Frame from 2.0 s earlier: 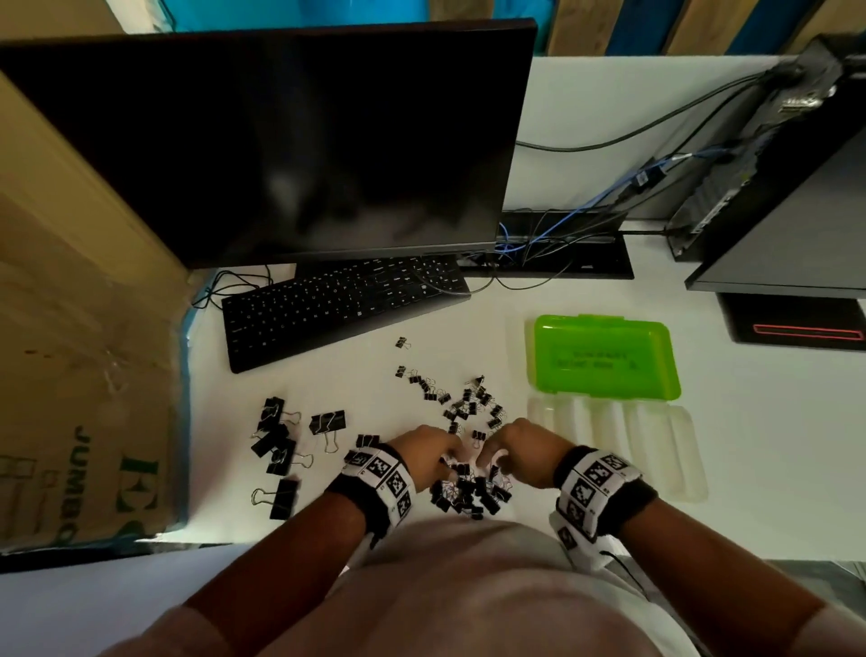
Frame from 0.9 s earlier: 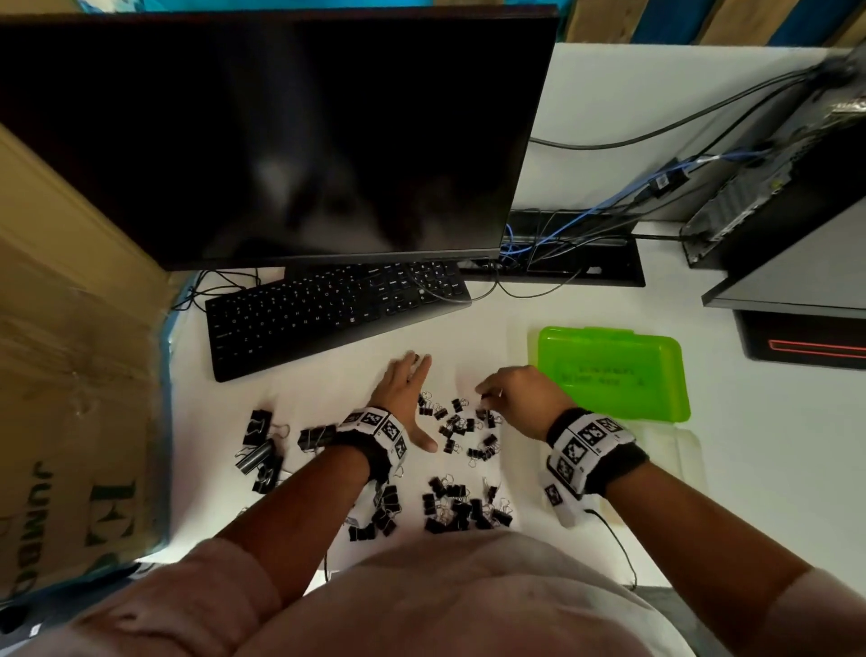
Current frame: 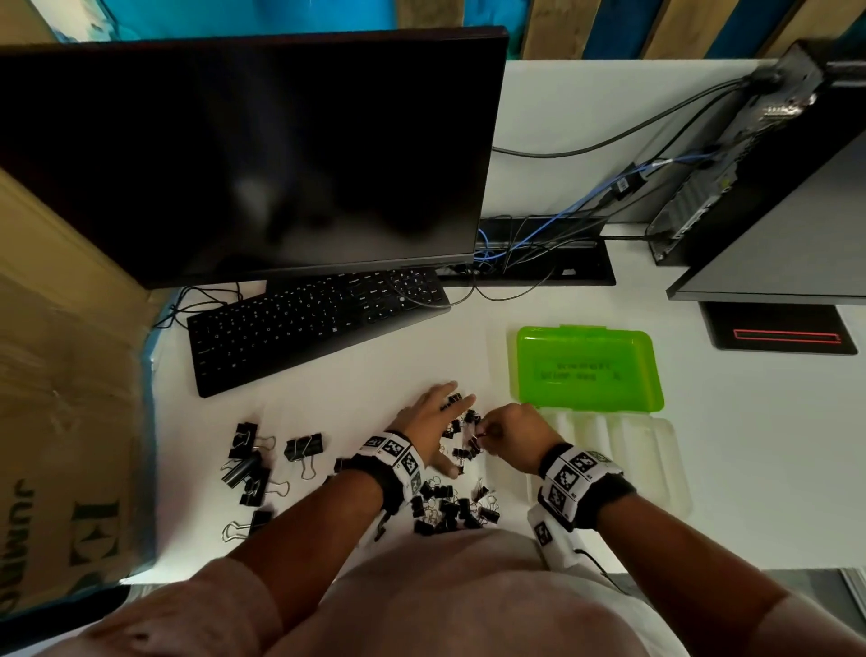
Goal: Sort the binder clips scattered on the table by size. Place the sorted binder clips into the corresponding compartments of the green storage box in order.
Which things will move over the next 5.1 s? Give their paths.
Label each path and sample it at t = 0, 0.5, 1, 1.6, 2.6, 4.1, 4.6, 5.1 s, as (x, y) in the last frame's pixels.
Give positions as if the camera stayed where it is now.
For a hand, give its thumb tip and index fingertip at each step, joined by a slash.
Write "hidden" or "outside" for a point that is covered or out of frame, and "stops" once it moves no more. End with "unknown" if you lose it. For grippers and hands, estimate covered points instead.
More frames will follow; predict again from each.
bunch of tiny black binder clips: (464, 431) (459, 426) (449, 425) (514, 417) (549, 471) stops
few tiny black binder clips: hidden hidden hidden (447, 428) (451, 431) (478, 448) (499, 425) hidden
left hand: (451, 476)/(469, 396) (442, 465)/(449, 379) (450, 458)/(448, 409) (435, 427)/(442, 418) (552, 474)/(564, 416) (471, 462)/(480, 433) (498, 437)/(503, 428) (477, 431)/(499, 412)
right hand: (485, 438)/(478, 440) (488, 446)/(477, 407) (455, 449)/(457, 412) (513, 430)/(507, 415) (586, 469)/(571, 450) (584, 456)/(563, 448) (597, 465)/(574, 458) (585, 461)/(563, 453)

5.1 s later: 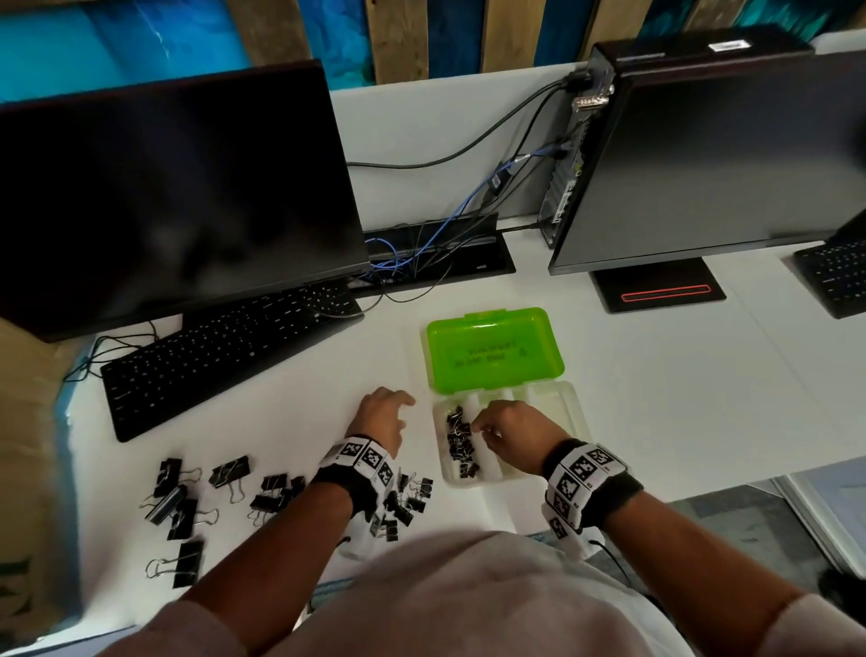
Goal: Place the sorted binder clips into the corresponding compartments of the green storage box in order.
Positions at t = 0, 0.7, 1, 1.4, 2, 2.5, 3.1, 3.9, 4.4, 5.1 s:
bunch of small black binder clips: (403, 503) (403, 503) (392, 506) (397, 501) (400, 486) (419, 452) (504, 435) (510, 426) (500, 428) (500, 428)
left hand: (394, 424)/(414, 403) (435, 448)/(461, 400) (375, 529)/(387, 444) (390, 532)/(383, 474) (407, 527)/(390, 463) (384, 488)/(387, 472) (431, 438)/(434, 426) (519, 433)/(510, 405) (480, 423)/(513, 386) (480, 418)/(512, 390)
right hand: (489, 431)/(471, 429) (502, 428)/(478, 431) (418, 499)/(399, 472) (397, 516)/(396, 477) (398, 489)/(401, 462) (416, 462)/(411, 453) (525, 431)/(492, 437) (512, 447)/(518, 428) (511, 435)/(506, 409) (517, 447)/(503, 440)

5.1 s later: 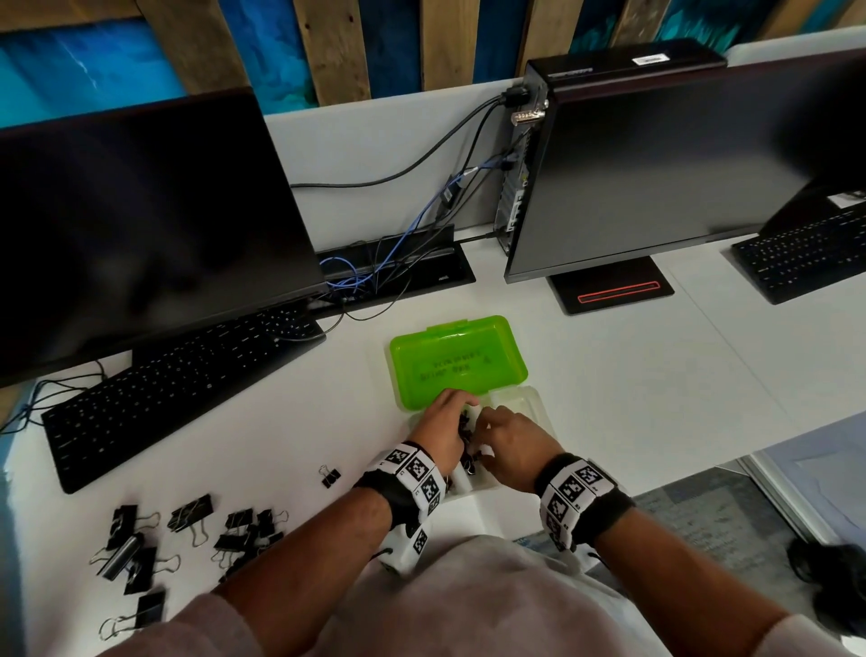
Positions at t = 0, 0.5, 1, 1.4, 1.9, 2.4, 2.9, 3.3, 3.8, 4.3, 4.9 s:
bunch of medium black binder clips: (248, 536) (248, 536) (248, 536) (255, 549) (284, 522) (300, 516) (278, 540) (303, 524) (346, 489) (478, 425) (497, 435)
small black binder clip: (330, 477) (330, 481) (329, 486) (329, 489) (448, 410) hidden hidden hidden hidden hidden hidden
left hand: (446, 432)/(476, 400) (329, 439)/(362, 416) (244, 568)/(187, 540) (289, 589)/(216, 514) (317, 542)/(294, 504) (322, 540)/(308, 489) (298, 588)/(256, 497) (306, 550)/(293, 518) (357, 516)/(343, 462) (354, 494)/(354, 463) (424, 418)/(428, 403)
right hand: (485, 457)/(470, 451) (456, 420)/(435, 426) (315, 514)/(278, 478) (345, 474)/(329, 477) (456, 408)/(445, 393) (410, 444)/(399, 427) (310, 549)/(273, 525) (332, 520)/(321, 506) (351, 493)/(346, 482) (481, 414)/(485, 413) (515, 432)/(517, 427)

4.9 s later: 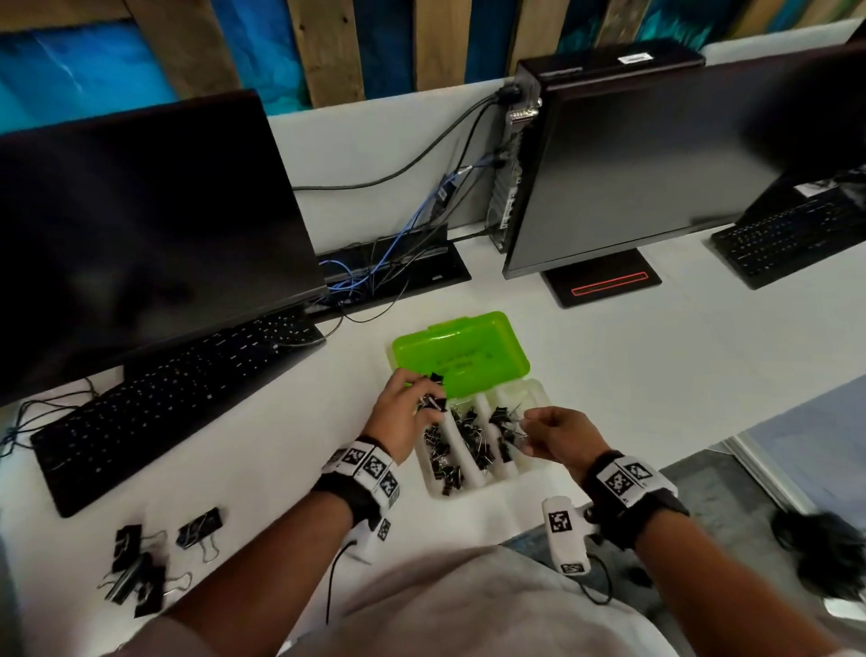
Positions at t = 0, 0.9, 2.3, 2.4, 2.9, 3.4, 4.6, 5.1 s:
bunch of medium black binder clips: (506, 428) (505, 406) (504, 420) stops
left hand: (435, 416)/(438, 401) (513, 408)/(509, 393) (504, 408)/(499, 398) (502, 408)/(497, 398) (502, 405)/(494, 396) (504, 412)/(498, 391) (481, 419)/(495, 405) (503, 421)/(500, 400)
right hand: (524, 425)/(526, 419) (496, 496)/(495, 461) (513, 430)/(517, 435) (507, 431)/(508, 434) (513, 447)/(505, 425) (510, 432)/(505, 386) (498, 401)/(498, 400) (524, 428)/(500, 396)

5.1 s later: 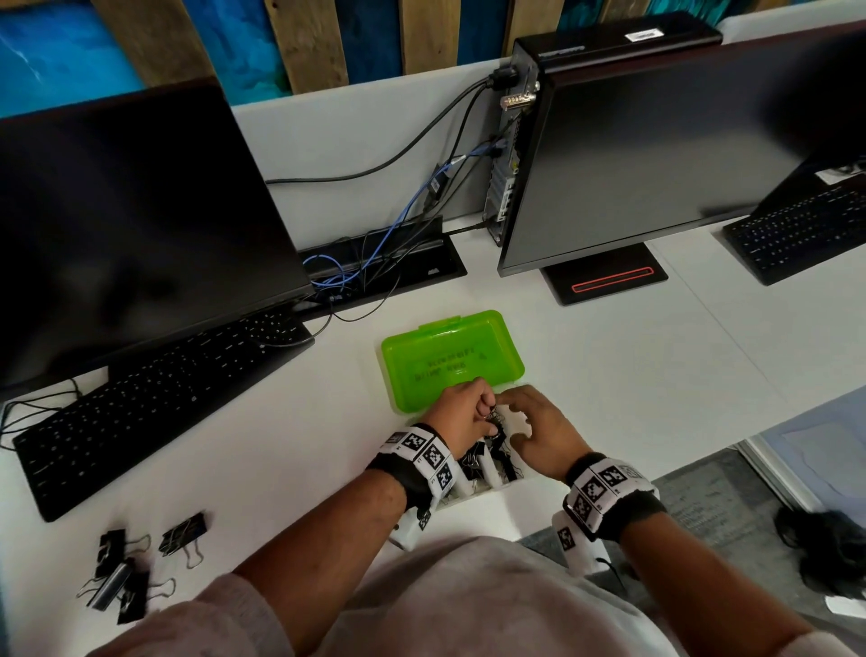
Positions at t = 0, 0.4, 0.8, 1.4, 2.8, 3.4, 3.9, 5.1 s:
bunch of large black binder clips: (119, 577) (119, 577) (119, 577) (119, 577) (119, 577) (119, 577) (147, 551) (338, 449)
large black binder clip: (183, 534) (183, 534) (183, 534) (183, 534) (183, 534) (147, 559) (253, 501) (522, 410)
left hand: (493, 429)/(491, 408) (486, 421)/(481, 395) (479, 457)/(479, 434) (486, 458)/(486, 440) (369, 432)/(376, 426) (188, 636)/(66, 640) (163, 547)/(128, 524) (353, 432)/(340, 429)
right hand: (516, 435)/(492, 401) (488, 440)/(490, 421) (501, 462)/(498, 461) (489, 423)/(483, 404) (458, 405)/(449, 389) (207, 551)/(142, 547) (283, 498)/(269, 491) (529, 397)/(523, 394)

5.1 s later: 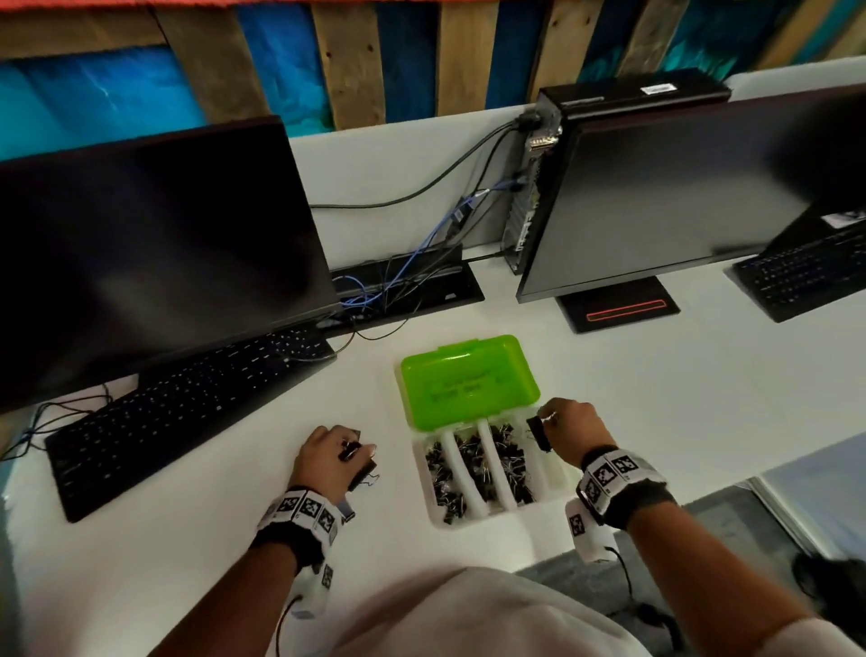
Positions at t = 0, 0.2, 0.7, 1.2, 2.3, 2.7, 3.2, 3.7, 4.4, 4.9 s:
bunch of large black binder clips: (356, 463) (384, 434) (545, 408) (558, 428) (546, 449) (554, 459) (563, 455) (561, 461) (556, 461) (549, 460)
left hand: (373, 446)/(359, 443) (405, 419)/(390, 415) (560, 386)/(535, 391) (588, 428)/(556, 425) (547, 387)/(540, 392) (550, 385)/(542, 383) (555, 410)/(569, 382) (539, 420)/(571, 394) (559, 442)/(560, 420) (544, 442)/(541, 419)
right hand: (545, 420)/(539, 417) (542, 424)/(540, 407) (529, 428)/(535, 395) (581, 449)/(581, 413) (552, 454)/(564, 448) (552, 432)/(557, 436) (540, 437)/(544, 401) (593, 413)/(601, 396) (576, 417)/(572, 406) (563, 415)/(550, 405)

